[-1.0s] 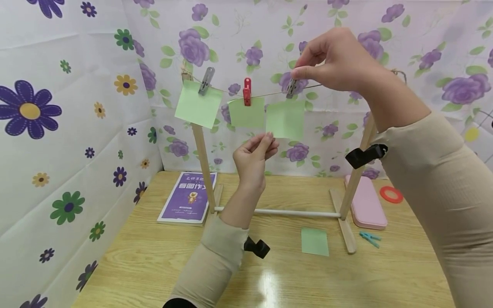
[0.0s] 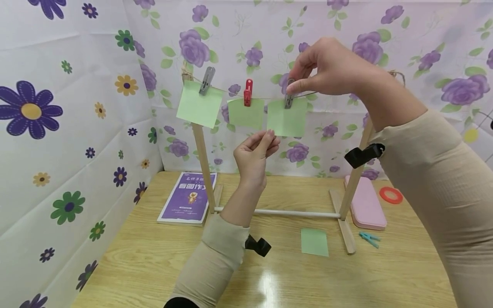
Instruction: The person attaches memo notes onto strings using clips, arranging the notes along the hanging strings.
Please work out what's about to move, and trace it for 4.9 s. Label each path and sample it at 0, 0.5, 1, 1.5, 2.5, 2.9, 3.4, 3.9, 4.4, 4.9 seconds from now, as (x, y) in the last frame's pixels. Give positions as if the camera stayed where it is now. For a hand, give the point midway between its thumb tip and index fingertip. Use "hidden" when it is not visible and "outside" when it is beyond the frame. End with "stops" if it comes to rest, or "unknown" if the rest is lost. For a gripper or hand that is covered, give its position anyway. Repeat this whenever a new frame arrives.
left hand: (269, 131) (268, 132) (268, 132) (271, 133) (264, 148) (266, 172) (277, 204) (287, 219) (301, 227) (302, 235)
right hand: (286, 92) (284, 91) (282, 91) (288, 67) (332, 139) (339, 173) (354, 204) (357, 220) (358, 234) (367, 239)

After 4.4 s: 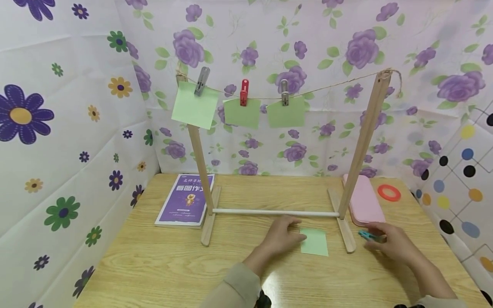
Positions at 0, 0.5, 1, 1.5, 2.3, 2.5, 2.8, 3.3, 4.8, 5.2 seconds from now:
green memo note: (314, 242) (312, 244) (308, 244) (305, 237) (299, 220) (296, 216) (297, 216) (299, 210) (309, 166) (318, 157)
turquoise clothespin: (369, 237) (370, 237) (371, 237) (375, 233) (375, 223) (379, 213) (387, 210) (384, 205) (389, 156) (385, 132)
left hand: (300, 227) (301, 235) (296, 239) (293, 232) (286, 216) (285, 215) (285, 214) (286, 210) (291, 172) (298, 164)
right hand: (357, 233) (365, 237) (369, 238) (374, 226) (375, 217) (378, 213) (383, 206) (384, 199) (386, 152) (384, 130)

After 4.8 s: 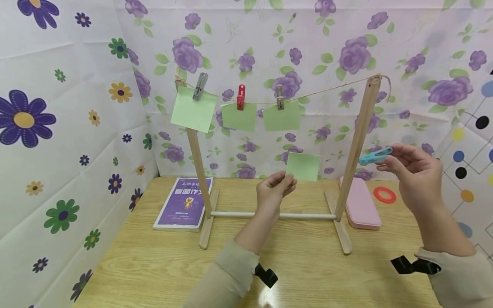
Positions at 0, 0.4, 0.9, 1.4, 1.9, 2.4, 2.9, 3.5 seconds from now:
green memo note: (303, 167) (311, 159) (320, 150) (331, 135) (329, 122) (327, 116) (324, 114) hidden
turquoise clothespin: (375, 156) (369, 133) (366, 98) (343, 73) (334, 79) (333, 84) (330, 87) hidden
left hand: (288, 174) (294, 166) (302, 158) (310, 146) (309, 137) (307, 130) (306, 129) unknown
right hand: (378, 153) (375, 132) (371, 94) (347, 65) (334, 67) (333, 73) (330, 80) unknown

